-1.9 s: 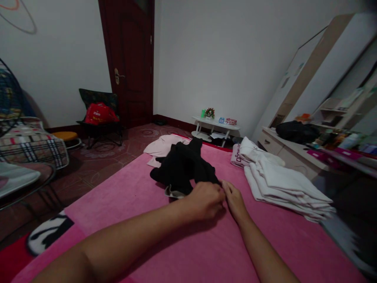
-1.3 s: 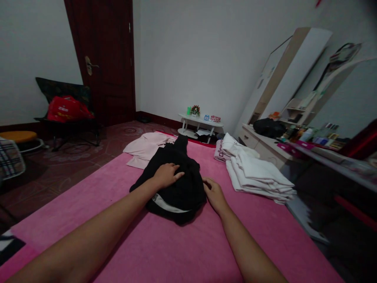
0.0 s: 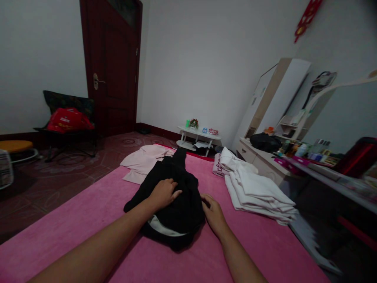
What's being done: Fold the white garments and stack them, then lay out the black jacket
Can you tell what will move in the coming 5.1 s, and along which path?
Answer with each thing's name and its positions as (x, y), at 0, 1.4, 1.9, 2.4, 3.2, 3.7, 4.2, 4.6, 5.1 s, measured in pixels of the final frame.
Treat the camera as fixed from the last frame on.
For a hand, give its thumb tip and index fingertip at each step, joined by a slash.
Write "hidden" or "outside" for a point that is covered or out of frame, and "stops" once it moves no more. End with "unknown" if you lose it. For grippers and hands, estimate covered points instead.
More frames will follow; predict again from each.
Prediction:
black long-sleeved jacket with light lining: (177, 198) (183, 222) (191, 196) (191, 195) (199, 195) (199, 195) (195, 193) (201, 220) (198, 241)
left hand: (181, 191)/(177, 188) (184, 171)/(180, 178) (162, 170)/(163, 170) (178, 194)/(182, 182) (192, 204)/(194, 182) (177, 177)/(174, 179) (181, 160)/(186, 166) outside (200, 182)/(193, 167)

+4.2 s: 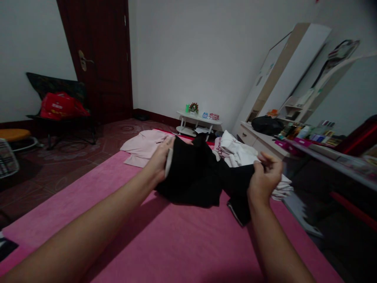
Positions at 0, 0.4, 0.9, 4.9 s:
black long-sleeved jacket with light lining: (196, 173) (202, 197) (198, 215) hidden
left hand: (181, 141)/(186, 147) outside (201, 162)/(193, 149) unknown
right hand: (255, 162)/(263, 155) (219, 177)/(227, 166) (208, 178)/(205, 169) unknown

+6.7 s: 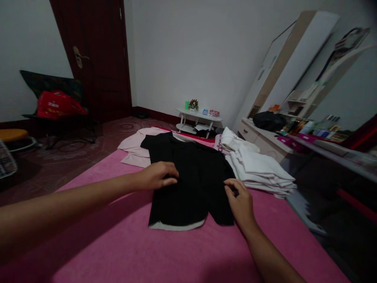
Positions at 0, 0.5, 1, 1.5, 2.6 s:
black long-sleeved jacket with light lining: (187, 178) (191, 175) (186, 206) (185, 206) (187, 191)
left hand: (174, 180)/(178, 177) (156, 201)/(161, 204) (120, 211)/(120, 219) (185, 170)/(190, 166) (163, 145)/(160, 141)
right hand: (227, 186)/(224, 185) (221, 195)/(227, 197) (247, 229)/(251, 226) (199, 177)/(196, 174) (231, 132)/(233, 135)

